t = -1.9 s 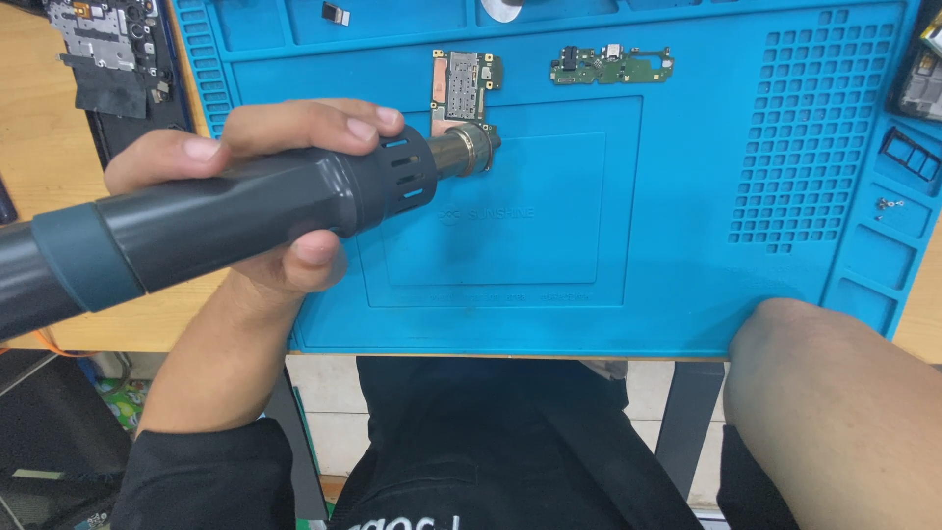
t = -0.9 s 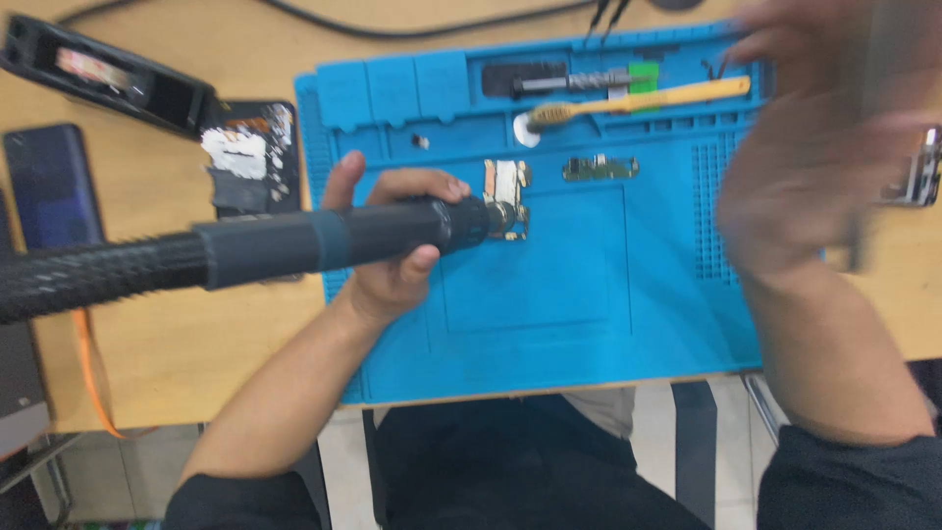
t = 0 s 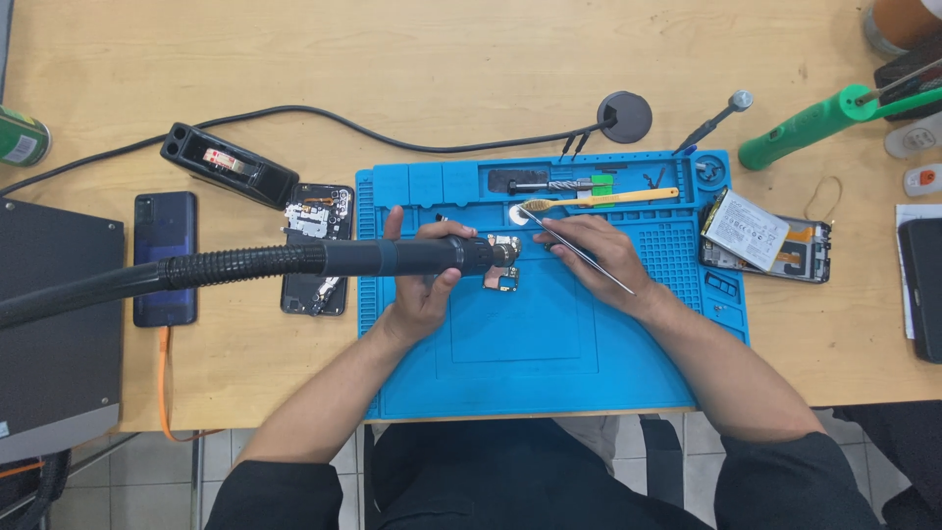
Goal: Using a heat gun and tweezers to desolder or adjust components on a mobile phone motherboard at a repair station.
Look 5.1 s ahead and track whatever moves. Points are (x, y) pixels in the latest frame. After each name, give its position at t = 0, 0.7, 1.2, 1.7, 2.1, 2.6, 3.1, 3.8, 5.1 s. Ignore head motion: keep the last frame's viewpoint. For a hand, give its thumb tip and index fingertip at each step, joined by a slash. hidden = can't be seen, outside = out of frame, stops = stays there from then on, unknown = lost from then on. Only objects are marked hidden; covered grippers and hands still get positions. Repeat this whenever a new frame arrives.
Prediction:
left hand: (454, 269)/(396, 206) (463, 276)/(417, 216) (464, 282)/(427, 225) (464, 283)/(432, 227) (466, 284)/(438, 229) (466, 283)/(438, 228) (465, 282)/(438, 232) stops
right hand: (556, 245)/(541, 221) (553, 243)/(543, 253) (556, 239)/(543, 246) (560, 238)/(546, 238) (552, 246)/(541, 233) (550, 250)/(541, 237) stops

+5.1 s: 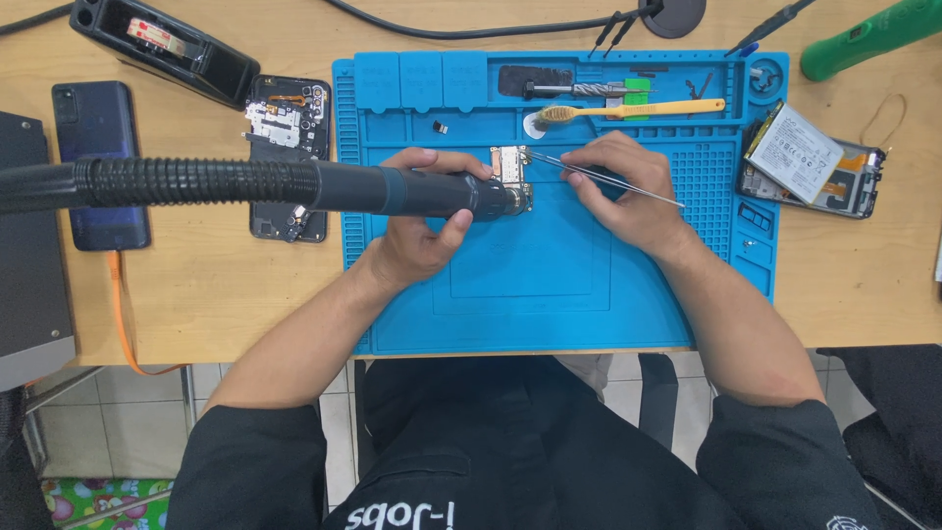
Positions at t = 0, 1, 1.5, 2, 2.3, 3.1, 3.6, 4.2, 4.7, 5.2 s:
hot air gun: (409, 193) (400, 181) (400, 179) (153, 217) hidden hidden hidden hidden hidden hidden
metal tweezers: (609, 180) (624, 181) (626, 180) (654, 158) (648, 152) (647, 132) (612, 164) (612, 184) (635, 162) (644, 158)
phone motherboard: (509, 178) (509, 178) (509, 178) (509, 178) (509, 178) (509, 178) (509, 178) (509, 209) stops
left hand: (468, 210)/(435, 148) (463, 197)/(428, 138) (462, 196)/(427, 136) (253, 204)/(142, 161) (57, 205)/outside outside (250, 203)/(212, 155) (508, 224)/(502, 159) (435, 121)/(426, 113) (453, 123)/(442, 124)
right hand: (569, 172)/(560, 161) (577, 180)/(566, 178) (580, 177)/(567, 180) (612, 140)/(600, 140) (612, 129)/(600, 129) (614, 114)/(603, 113) (590, 148)/(576, 126) (620, 202)/(595, 161) (657, 173)/(625, 136) (675, 172)/(637, 124)

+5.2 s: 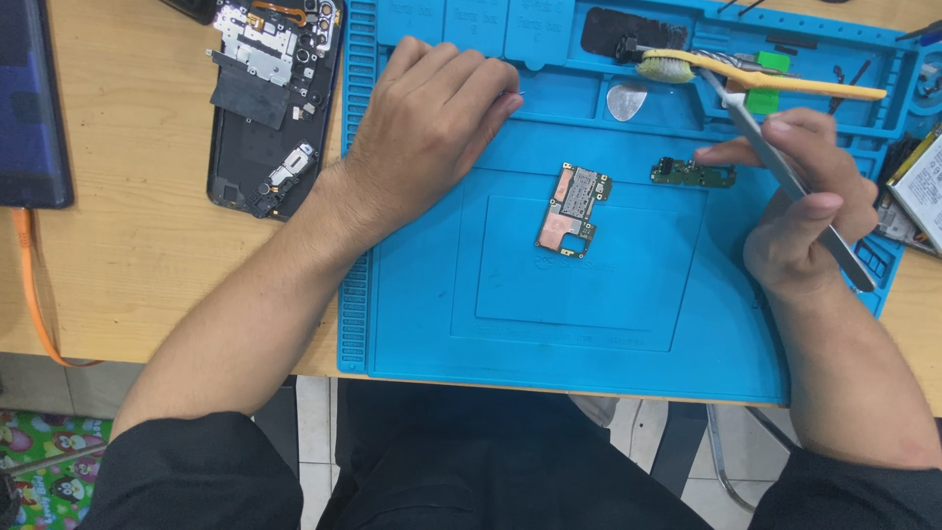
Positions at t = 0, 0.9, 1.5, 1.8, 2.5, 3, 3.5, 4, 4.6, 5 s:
metal tweezers: (789, 180) (671, 214) (727, 189) (718, 190) (710, 194) (681, 180) (649, 194) stops
phone motherboard: (574, 209) (574, 209) (579, 198) (576, 206) (578, 212) (572, 207) (573, 212) (572, 218) (548, 138) (561, 91)
yellow toothbrush: (762, 79) (762, 79) (762, 79) (762, 79) (762, 79) (762, 79) (747, 70) (739, 98) (751, 104) (714, 67)
left hand: (522, 89)/(505, 89) (553, 133)/(548, 137) (580, 237)/(585, 234) (588, 266)/(575, 263) (579, 222)/(576, 223) (525, 96)/(530, 94) (562, 250)/(599, 201) (560, 254)/(600, 191) (550, 153)/(547, 137) (561, 94)/(581, 71)
right hand: (828, 205)/(775, 126) (646, 223)/(634, 197) (700, 222)/(670, 182) (691, 223)/(661, 184) (675, 218)/(656, 182) (650, 178)/(642, 170) (747, 116)/(748, 79) (747, 106)/(765, 85) (789, 107)/(777, 92) (762, 71)/(746, 58)

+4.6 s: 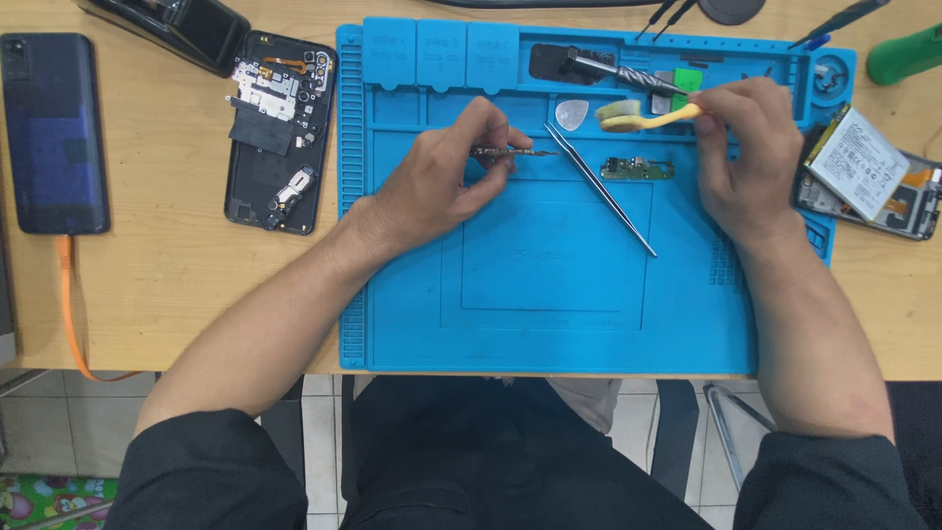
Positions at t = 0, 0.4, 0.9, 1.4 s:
phone motherboard: (509, 152) (516, 114) (526, 80) (535, 86)
yellow toothbrush: (677, 115) (642, 90) (659, 75) (652, 56)
left hand: (510, 162)/(505, 147) (514, 115)/(525, 93) (529, 93)/(550, 37) (531, 103)/(551, 41)
right hand: (702, 112)/(693, 103) (672, 85)/(658, 76) (672, 80)/(670, 62) (682, 53)/(669, 35)

